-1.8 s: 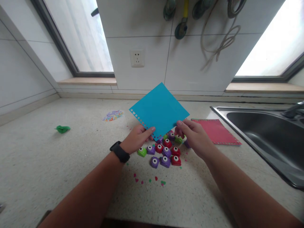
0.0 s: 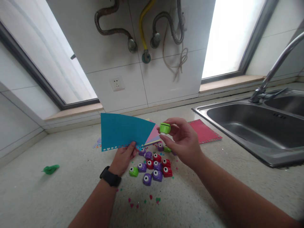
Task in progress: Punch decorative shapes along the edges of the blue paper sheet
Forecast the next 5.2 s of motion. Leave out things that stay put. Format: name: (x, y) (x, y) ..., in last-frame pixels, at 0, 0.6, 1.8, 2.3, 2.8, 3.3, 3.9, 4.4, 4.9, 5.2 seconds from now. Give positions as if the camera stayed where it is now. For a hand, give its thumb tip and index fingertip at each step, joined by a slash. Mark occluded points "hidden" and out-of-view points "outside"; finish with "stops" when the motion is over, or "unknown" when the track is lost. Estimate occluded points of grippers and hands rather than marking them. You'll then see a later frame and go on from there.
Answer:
blue paper sheet: (124, 132) (123, 134) (135, 129) (138, 129) (137, 129) stops
green craft punch: (165, 129) (163, 132) (156, 138) (151, 144) (148, 149) stops
left hand: (136, 141)/(135, 155) (135, 142)/(135, 154) (139, 145)/(136, 158) (141, 146)/(138, 160) stops
right hand: (161, 139)/(167, 125) (159, 143)/(164, 128) (153, 141)/(151, 135) (149, 143)/(152, 147) (146, 147)/(148, 153) stops

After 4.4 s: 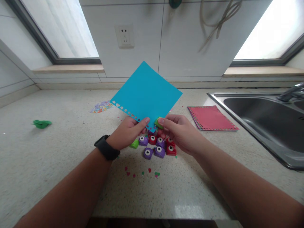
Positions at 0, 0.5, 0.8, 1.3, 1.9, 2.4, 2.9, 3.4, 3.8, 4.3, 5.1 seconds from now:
blue paper sheet: (146, 96) (146, 95) (145, 95) (143, 92) (141, 92) (150, 101) (150, 100) (148, 98) (147, 98) (146, 97) (141, 95)
green craft punch: (160, 123) (159, 123) (159, 123) (160, 121) (165, 122) (160, 134) (160, 131) hidden hidden hidden hidden
purple craft punch: (160, 151) (160, 151) (160, 151) (160, 151) (160, 151) (160, 151) (160, 151) (149, 144) (144, 143) stops
red craft punch: (171, 150) (171, 150) (171, 150) (171, 150) (171, 150) (171, 150) (171, 150) (167, 147) (165, 144) (163, 144) (164, 148)
left hand: (150, 119)/(142, 132) (150, 120)/(143, 131) (150, 119)/(143, 131) (149, 118)/(143, 130) (143, 113)/(143, 121) (142, 117)/(139, 122) (142, 116)/(139, 122) (141, 115)/(140, 120) (140, 114)/(136, 120) (140, 113)/(138, 119) (137, 111)/(137, 121)
right hand: (157, 120)/(160, 129) (157, 120)/(160, 128) (157, 120)/(159, 127) (158, 118)/(160, 125) (161, 122)/(164, 127) (159, 127)/(161, 127) (159, 135)/(159, 130) (147, 151)/(151, 132) (157, 151)/(155, 135) (155, 136)/(156, 129) (158, 135)/(149, 128)

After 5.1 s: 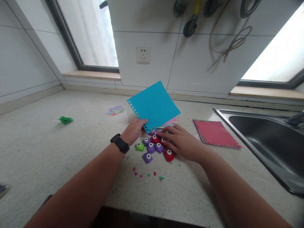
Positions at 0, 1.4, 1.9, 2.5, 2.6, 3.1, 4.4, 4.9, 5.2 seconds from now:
blue paper sheet: (154, 106) (152, 104) (148, 107) (147, 109) (147, 109) (154, 109) (159, 111) stops
purple craft punch: hidden (185, 115) (202, 114) (197, 118) (196, 118) (185, 121) (168, 131) stops
left hand: (148, 120)/(147, 128) (153, 120)/(151, 132) (155, 121)/(153, 134) (155, 121)/(152, 135) (154, 122)/(152, 136) (155, 125)/(147, 136) (159, 126)/(155, 133) (160, 126)/(152, 135) (160, 126)/(158, 131)
right hand: (165, 142)/(157, 135) (188, 117)/(192, 116) (195, 121)/(204, 109) (190, 125)/(198, 115) (189, 125)/(196, 115) (184, 120)/(181, 120) (168, 127)/(168, 133) stops

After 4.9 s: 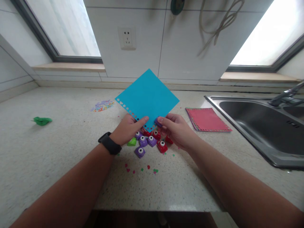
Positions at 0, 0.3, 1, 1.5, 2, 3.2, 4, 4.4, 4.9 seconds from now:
blue paper sheet: (148, 99) (147, 98) (147, 98) (147, 98) (147, 97) (143, 95) (151, 103) (153, 100) (156, 98)
left hand: (150, 117)/(143, 127) (150, 117)/(149, 122) (150, 117)/(149, 123) (150, 117)/(147, 124) (150, 117)/(150, 120) (143, 114)/(139, 124) (146, 118)/(142, 124) (144, 113)/(140, 122) (141, 109)/(137, 118)
right hand: (157, 118)/(159, 125) (157, 118)/(158, 124) (157, 118)/(158, 124) (156, 118)/(158, 124) (156, 118)/(157, 122) (156, 128)/(158, 132) (168, 110)/(164, 109) (169, 110)/(166, 109) (168, 110)/(167, 108)

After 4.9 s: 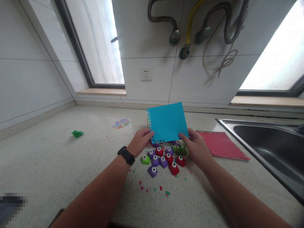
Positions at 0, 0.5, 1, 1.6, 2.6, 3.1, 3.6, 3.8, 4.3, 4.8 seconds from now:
blue paper sheet: (168, 123) (170, 121) (169, 120) (165, 122) (157, 117) (158, 117) (158, 116) (158, 116) (157, 116) (152, 116)
purple craft punch: (155, 161) (155, 161) (155, 161) (155, 161) (155, 161) (155, 161) (155, 161) (157, 164) (163, 155) (191, 128)
left hand: (156, 131)/(151, 139) (154, 129)/(153, 137) (157, 132)/(157, 142) (160, 137)/(159, 140) (156, 130)/(155, 139) stops
right hand: (179, 133)/(178, 131) (181, 132)/(180, 130) (179, 133)/(179, 131) (177, 135)/(177, 134) (172, 151)/(170, 143) (164, 165)/(161, 144) (162, 164)/(156, 152) (160, 171)/(157, 159) (165, 158)/(163, 151) (191, 132)/(197, 124)

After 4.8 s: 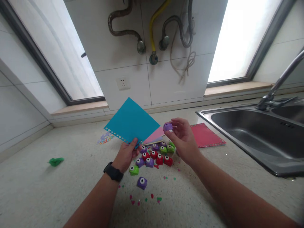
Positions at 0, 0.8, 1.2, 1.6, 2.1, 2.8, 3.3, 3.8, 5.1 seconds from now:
blue paper sheet: (132, 124) (130, 125) (132, 124) (140, 125) (143, 128) (143, 130) (142, 129) (142, 128) (138, 126)
purple craft punch: (168, 127) (167, 135) (165, 135) (161, 137) (157, 141) (153, 146) (153, 148) (152, 148) (157, 143)
left hand: (138, 138)/(139, 145) (140, 140)/(140, 145) (142, 140)/(141, 146) (143, 142)/(143, 147) (145, 143)/(142, 151) (146, 146)/(147, 151) (147, 146)/(147, 152) (147, 146)/(146, 153) (144, 144)/(145, 149)
right hand: (166, 132)/(171, 123) (160, 143)/(168, 132) (159, 140)/(162, 133) (158, 138)/(158, 140) (155, 140)/(156, 144) (151, 144)/(154, 147) (149, 146)/(153, 149) (149, 145)/(154, 151) (154, 140)/(158, 144)

